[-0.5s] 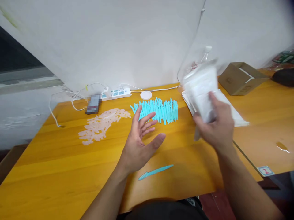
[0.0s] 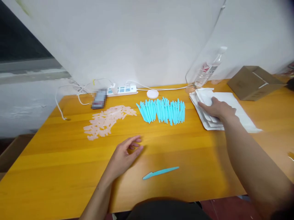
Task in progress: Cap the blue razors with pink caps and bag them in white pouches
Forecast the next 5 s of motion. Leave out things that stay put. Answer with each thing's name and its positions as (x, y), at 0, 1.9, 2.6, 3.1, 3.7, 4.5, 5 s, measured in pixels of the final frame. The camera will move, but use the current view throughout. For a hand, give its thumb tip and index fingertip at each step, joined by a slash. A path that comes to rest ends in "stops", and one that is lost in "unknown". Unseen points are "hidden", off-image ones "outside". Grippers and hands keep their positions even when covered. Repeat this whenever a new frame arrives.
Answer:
blue razor: hidden (154, 134) (154, 136) (157, 156) (163, 169) stops
blue razor: hidden hidden hidden hidden hidden (166, 111) (153, 131)
translucent pink cap: hidden hidden (142, 137) (142, 157) (148, 168) stops
left hand: (142, 147)/(141, 138) (111, 136)/(111, 134) (140, 137)/(140, 138) (147, 156)/(149, 157) (154, 176)/(160, 167) (108, 143)/(108, 136) (104, 137)/(104, 136)
right hand: (198, 103)/(211, 100) (155, 135)/(158, 142) (156, 136)/(158, 143) (159, 140)/(171, 143) (167, 120)/(167, 123) (167, 116)/(167, 114) (156, 131)/(153, 135)

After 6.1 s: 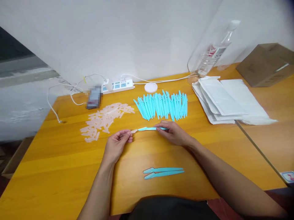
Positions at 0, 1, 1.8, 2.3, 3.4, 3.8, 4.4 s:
blue razor: (154, 128) (163, 165) stops
blue razor: hidden hidden hidden (165, 103) (152, 130) (155, 133) (163, 161)
translucent pink cap: (134, 131) (149, 166) (147, 167) stops
translucent pink cap: hidden hidden hidden hidden (135, 135) (141, 137) (148, 159)
left hand: (131, 133)/(131, 132) (154, 169)/(160, 162) (103, 143)/(103, 138) (98, 142)/(98, 137) (133, 136)/(133, 137) (141, 139)/(142, 138) (152, 161)/(156, 159)
right hand: (157, 129)/(154, 131) (164, 122)/(163, 125) (166, 107)/(167, 108) (166, 109)/(166, 109) (152, 131)/(152, 132) (151, 136)/(152, 137) (171, 114)/(173, 118)

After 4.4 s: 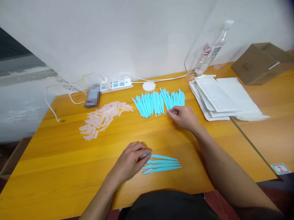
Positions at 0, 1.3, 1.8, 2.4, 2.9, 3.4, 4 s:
blue razor: hidden (152, 129) (153, 128) (154, 129) (160, 155) stops
translucent pink cap: hidden hidden (132, 131) (141, 133) (145, 153) (145, 156) (145, 156)
left hand: (150, 157)/(154, 155) (98, 134)/(99, 135) (130, 133)/(130, 129) (139, 134)/(139, 139) (146, 152)/(149, 154) (124, 145)/(127, 139) (92, 140)/(92, 137)
right hand: (168, 112)/(170, 116) (156, 128)/(159, 133) (157, 127)/(160, 132) (156, 130)/(161, 134) (161, 131)/(167, 136) (168, 109)/(169, 111) (163, 106)/(165, 107)

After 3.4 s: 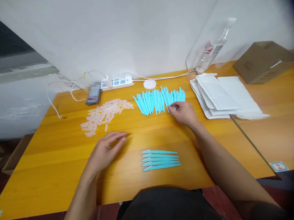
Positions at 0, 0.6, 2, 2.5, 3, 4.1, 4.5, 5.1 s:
blue razor: hidden hidden (151, 125) (155, 140) (158, 149) stops
blue razor: hidden hidden hidden hidden hidden (165, 105) (153, 123) (153, 125)
translucent pink cap: hidden hidden (134, 129) (144, 142) (144, 146) stops
translucent pink cap: hidden hidden hidden hidden hidden (111, 128) (128, 124) (134, 126)
left hand: (124, 141)/(128, 136) (93, 136)/(93, 134) (131, 132)/(131, 131) (145, 145)/(149, 142) (115, 130)/(115, 126) (111, 130)/(111, 129) (130, 124)/(130, 119) (133, 128)/(134, 131)
right hand: (168, 107)/(169, 108) (163, 104)/(165, 105) (158, 123)/(160, 125) (164, 137)/(165, 139) (166, 109)/(168, 111) (165, 108)/(166, 110) (162, 124)/(164, 129) (163, 125)/(164, 129)

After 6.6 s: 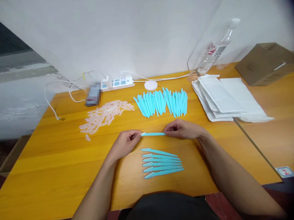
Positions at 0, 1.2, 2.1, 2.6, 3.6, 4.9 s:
blue razor: (156, 134) (159, 148) stops
blue razor: hidden hidden (154, 131) (154, 129) (154, 129) (159, 145)
translucent pink cap: (143, 134) (145, 147) stops
translucent pink cap: hidden hidden hidden (125, 118) (137, 130) (145, 144)
left hand: (141, 135)/(143, 137) (130, 131)/(133, 129) (125, 116)/(125, 114) (128, 120)/(128, 117) (135, 128)/(134, 130) (125, 119)/(127, 117)
right hand: (165, 135)/(167, 138) (164, 107)/(164, 110) (162, 130)/(164, 134) (162, 130)/(165, 132) (163, 129)/(164, 132) (162, 105)/(162, 109)

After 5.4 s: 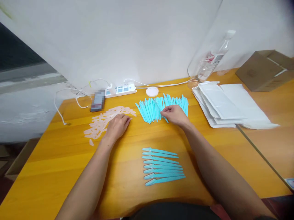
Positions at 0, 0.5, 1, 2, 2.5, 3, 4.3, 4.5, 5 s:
white padded pouch: (247, 106) (247, 106) (247, 106) (247, 106) (243, 102) hidden (201, 138) (204, 138) (186, 137)
blue razor: (161, 111) (155, 132) (156, 132) (165, 147) (165, 147) (165, 147) (165, 147) (166, 145) (140, 128)
translucent pink cap: hidden (136, 134) (140, 135) (151, 145) (151, 145) hidden hidden hidden (128, 124)
left hand: (130, 120)/(130, 121) (136, 135)/(137, 134) (139, 135)/(140, 135) (139, 136)/(141, 136) (141, 136)/(143, 137) (164, 160)/(161, 132) (166, 144)/(166, 143) (164, 145)/(166, 146) (131, 125)/(121, 123)
right hand: (161, 114)/(163, 115) (158, 133)/(159, 137) (159, 132)/(160, 137) (201, 113)/(205, 112) (243, 109)/(250, 111) unknown

